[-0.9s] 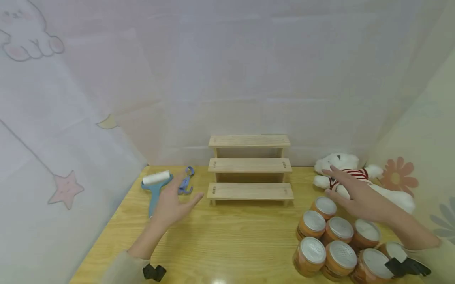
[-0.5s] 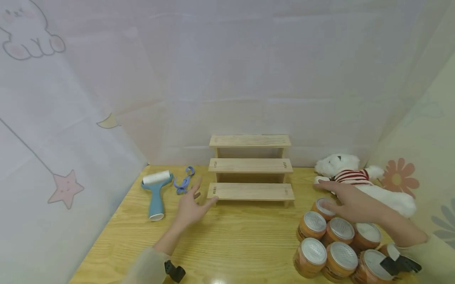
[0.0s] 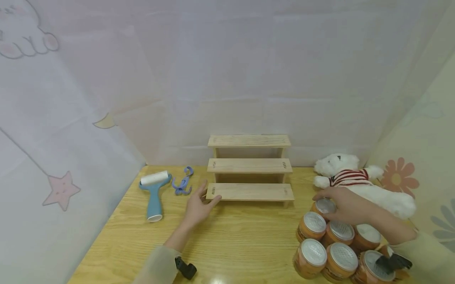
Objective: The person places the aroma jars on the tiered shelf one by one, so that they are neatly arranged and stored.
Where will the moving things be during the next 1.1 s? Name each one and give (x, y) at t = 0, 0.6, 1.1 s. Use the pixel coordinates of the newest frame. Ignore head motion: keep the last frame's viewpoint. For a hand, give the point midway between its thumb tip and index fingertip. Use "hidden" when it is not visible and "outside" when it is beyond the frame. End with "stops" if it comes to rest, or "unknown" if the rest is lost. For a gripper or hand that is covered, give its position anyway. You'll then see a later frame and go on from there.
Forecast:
orange aroma jar with silver lid: (323, 210) (323, 200) (314, 169)
right hand: (310, 208) (312, 199) (305, 164)

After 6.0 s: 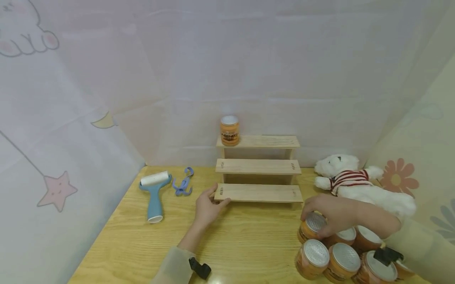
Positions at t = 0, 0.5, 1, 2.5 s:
orange aroma jar with silver lid: (312, 227) (313, 223) (307, 191) (265, 131)
right hand: (301, 230) (302, 223) (298, 188) (259, 124)

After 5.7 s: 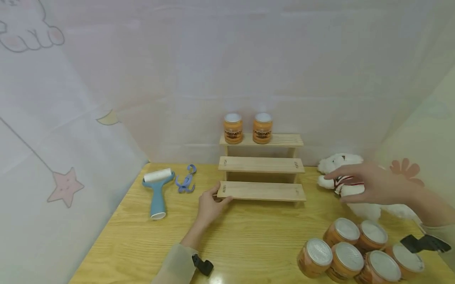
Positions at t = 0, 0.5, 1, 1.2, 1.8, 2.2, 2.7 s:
orange aroma jar with silver lid: (343, 234) (343, 234) (342, 233) (343, 233) (337, 223) (331, 179) (320, 145)
right hand: (325, 190) (329, 218) (331, 231) (332, 234) (330, 218) (323, 175) (312, 139)

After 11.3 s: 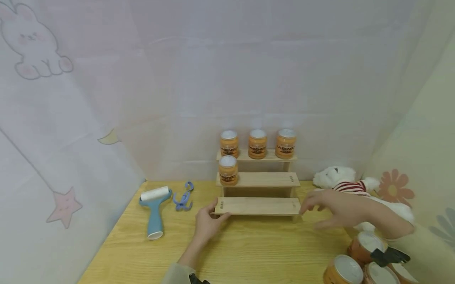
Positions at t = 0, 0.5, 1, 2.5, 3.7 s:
orange aroma jar with silver lid: (343, 273) (343, 273) (342, 270) (308, 201) (264, 171)
right hand: (299, 220) (327, 261) (328, 272) (298, 198) (257, 166)

